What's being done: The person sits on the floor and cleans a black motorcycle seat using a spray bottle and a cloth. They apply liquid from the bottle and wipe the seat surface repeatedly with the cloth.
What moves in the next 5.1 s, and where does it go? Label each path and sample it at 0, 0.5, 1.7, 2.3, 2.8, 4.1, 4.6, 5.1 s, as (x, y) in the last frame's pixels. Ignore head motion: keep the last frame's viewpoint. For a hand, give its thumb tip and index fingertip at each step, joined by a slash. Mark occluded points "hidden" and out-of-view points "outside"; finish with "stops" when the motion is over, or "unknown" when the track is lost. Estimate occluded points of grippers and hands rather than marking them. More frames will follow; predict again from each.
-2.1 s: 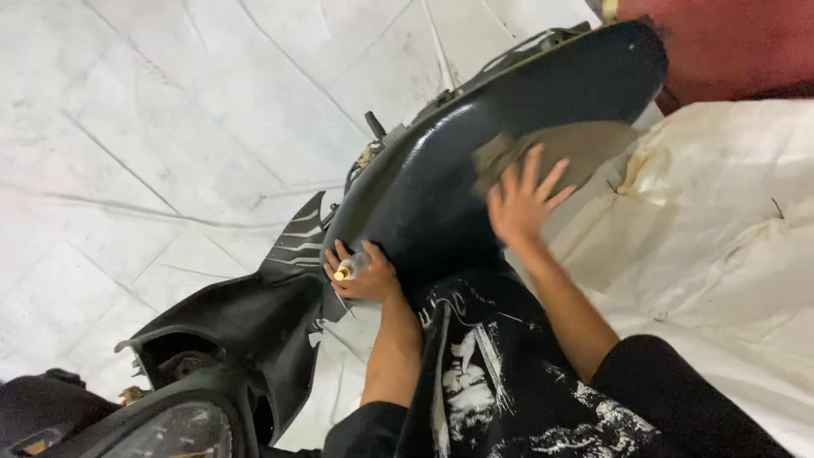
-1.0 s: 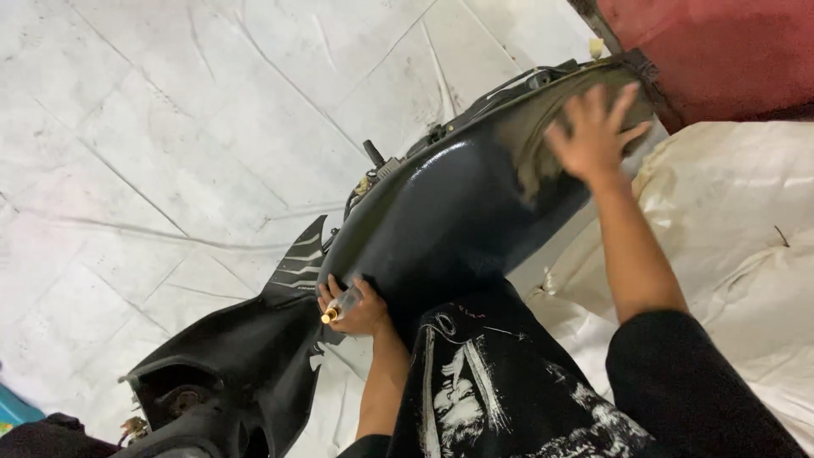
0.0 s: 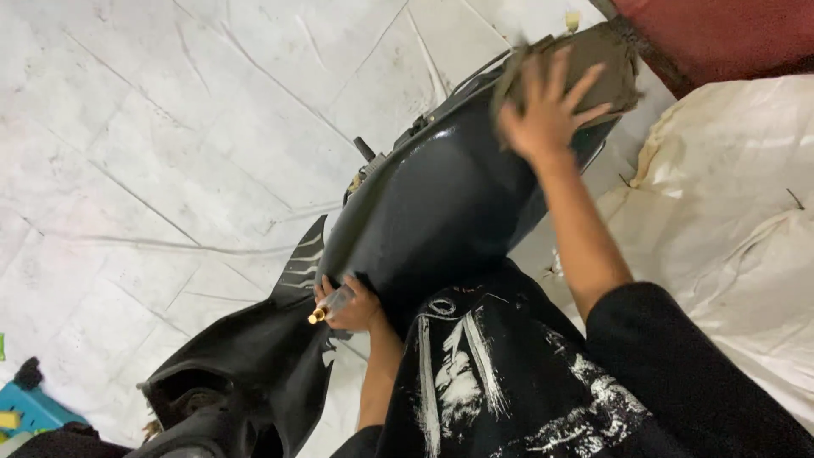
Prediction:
olive-brown cloth: (568, 84) (553, 122) (447, 199) (423, 209) (371, 216) (514, 166) (555, 177) (560, 196)
small clear spray bottle with gold nozzle: (331, 304) (326, 303) (326, 309) (333, 306) (334, 308) (331, 305) (330, 293) (375, 321)
left hand: (344, 278)/(322, 278) (343, 274)/(323, 276) (338, 286)/(312, 289) (338, 284)/(311, 287) (337, 287)/(313, 292) (338, 282)/(313, 285) (347, 276)/(323, 274) (408, 311)/(360, 312)
right hand: (499, 113)/(522, 73) (494, 165)/(500, 122) (419, 214)/(419, 181) (389, 255)/(381, 229) (353, 256)/(344, 234) (469, 194)/(485, 161) (531, 191)/(534, 168) (513, 220)/(514, 195)

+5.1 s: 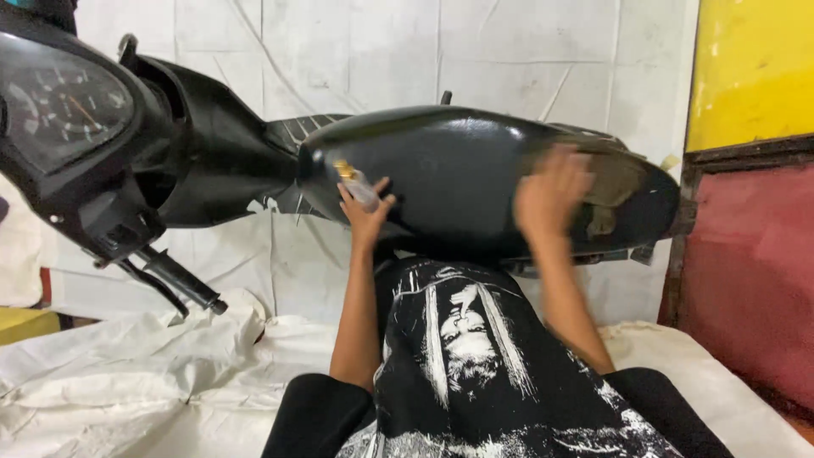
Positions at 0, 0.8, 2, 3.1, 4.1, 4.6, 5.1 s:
olive-brown cloth: (588, 182) (548, 199) (571, 186) (511, 165) (501, 141) (468, 128) (461, 98)
small clear spray bottle with gold nozzle: (357, 186) (378, 202) (365, 231) (356, 249) (371, 234) (366, 238) (361, 242)
left hand: (393, 196)/(350, 171) (401, 234)/(402, 215) (362, 243)/(380, 232) (337, 210)/(361, 240) (374, 207)/(377, 238) (375, 206)/(378, 236) (363, 217)/(373, 230)
right hand: (535, 182)/(554, 158) (541, 213)/(541, 186) (514, 179)/(537, 160) (466, 183)/(472, 165) (492, 138)/(496, 116) (448, 137)/(458, 109) (426, 105)/(437, 77)

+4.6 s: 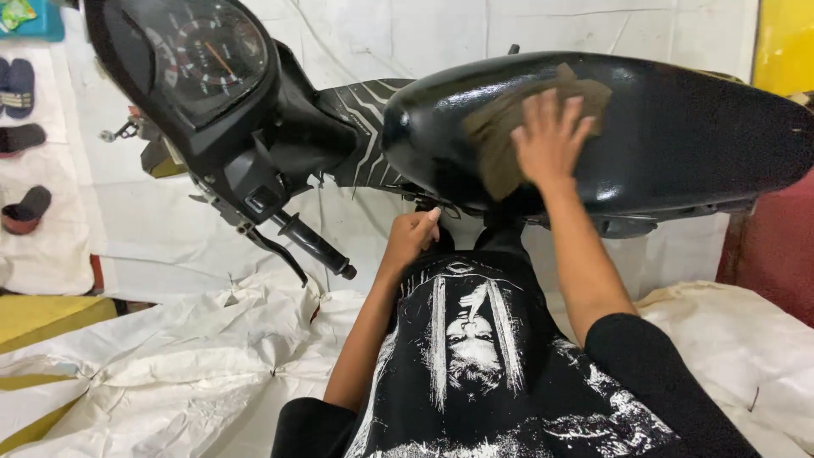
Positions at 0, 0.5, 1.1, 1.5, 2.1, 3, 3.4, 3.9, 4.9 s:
olive-brown cloth: (532, 125) (526, 90) (500, 50) (452, 61) (501, 95) (580, 149) (562, 179) (514, 171) (585, 138)
small clear spray bottle with gold nozzle: (420, 242) (415, 246) (410, 238) (406, 235) (403, 250) (400, 249) (420, 231) (428, 214) (402, 167)
left hand: (435, 210)/(435, 241) (419, 220)/(428, 234) (429, 225)/(427, 227) (426, 221)/(423, 226) (417, 219)/(419, 225) (416, 219)/(415, 226) (442, 216)/(439, 208) (442, 205)/(445, 202) (435, 171)/(425, 155)
right hand: (509, 134)/(522, 103) (487, 97)/(500, 66) (446, 92)/(452, 75) (433, 87)/(444, 63) (457, 149)/(473, 116) (527, 185)/(539, 149) (483, 194)/(482, 162) (554, 155)/(577, 127) (595, 130)/(625, 107)

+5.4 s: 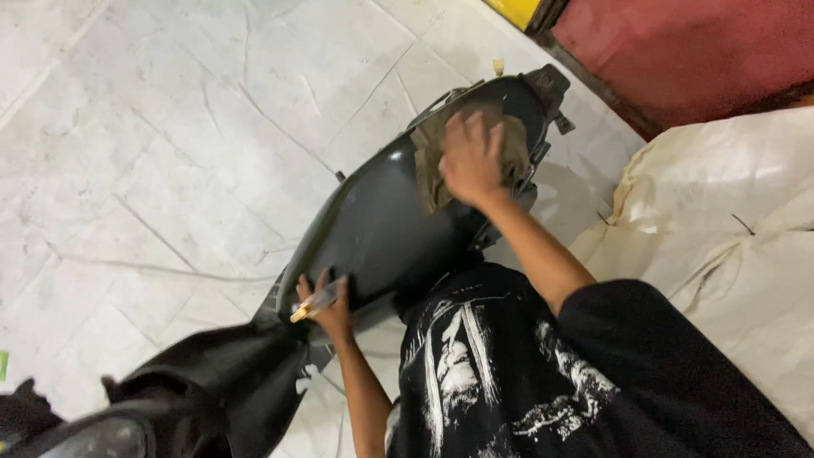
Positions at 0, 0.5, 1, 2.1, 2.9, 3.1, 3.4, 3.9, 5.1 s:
olive-brown cloth: (468, 155) (479, 172) (466, 195) (463, 174) (453, 185) (481, 158) (450, 177) (441, 184) (468, 177)
small clear spray bottle with gold nozzle: (315, 303) (323, 302) (325, 300) (328, 299) (325, 297) (328, 293) (324, 294) (324, 297) (316, 298)
right hand: (445, 165)/(444, 134) (444, 198)/(436, 175) (438, 206)/(430, 185) (456, 173)/(474, 134) (439, 189)/(444, 170) (461, 162)/(475, 141) (442, 179)/(447, 149) (446, 182)/(446, 152) (466, 174)/(474, 163)

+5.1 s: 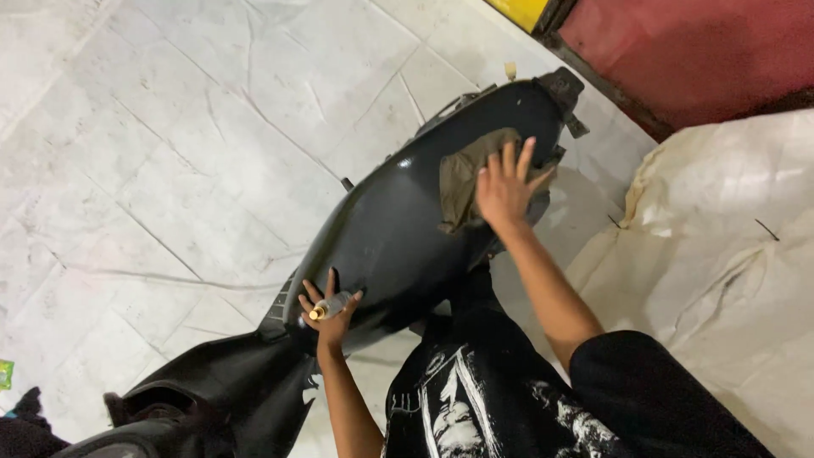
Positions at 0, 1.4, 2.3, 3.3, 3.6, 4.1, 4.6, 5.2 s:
olive-brown cloth: (481, 178) (468, 210) (476, 194) (492, 168) (513, 152) (500, 147) (469, 142) (456, 136)
small clear spray bottle with gold nozzle: (331, 307) (327, 303) (324, 304) (315, 317) (318, 321) (312, 314) (317, 306) (305, 309)
left hand: (363, 292)/(334, 270) (363, 289)/(329, 265) (360, 289)/(326, 269) (347, 294)/(317, 280) (348, 298)/(319, 283) (342, 294)/(312, 279) (341, 288)/(315, 274) (327, 293)/(302, 279)
right hand: (479, 176)/(487, 163) (463, 201)/(478, 187) (444, 214)/(449, 203) (467, 208)/(458, 187) (481, 166)/(479, 139) (479, 167)/(474, 134) (455, 153)/(454, 122) (442, 166)/(444, 138)

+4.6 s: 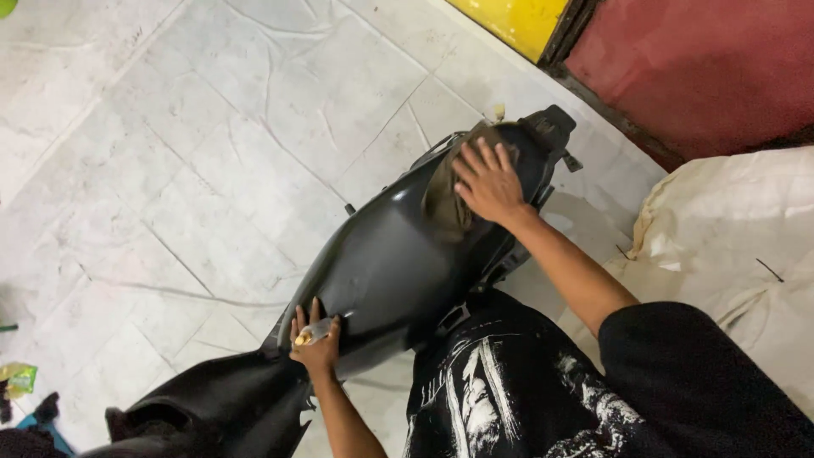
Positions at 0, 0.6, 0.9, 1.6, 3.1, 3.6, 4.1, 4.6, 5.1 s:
olive-brown cloth: (464, 182) (451, 176) (405, 238) (433, 199) (388, 212) (396, 209) (389, 230) (462, 239) (461, 233)
left hand: (337, 317)/(313, 300) (323, 320)/(300, 306) (318, 316)/(294, 304) (321, 316)/(298, 305) (327, 320)/(302, 309) (330, 318)/(305, 308) (328, 323)/(306, 314) (321, 322)/(301, 314) (318, 323)/(300, 315)
right hand: (450, 192)/(450, 162) (437, 204)/(441, 177) (388, 260)/(389, 241) (407, 206)/(415, 179) (367, 222)/(369, 199) (371, 214)/(378, 192) (378, 235)/(382, 209) (438, 242)/(458, 214) (444, 230)/(461, 219)

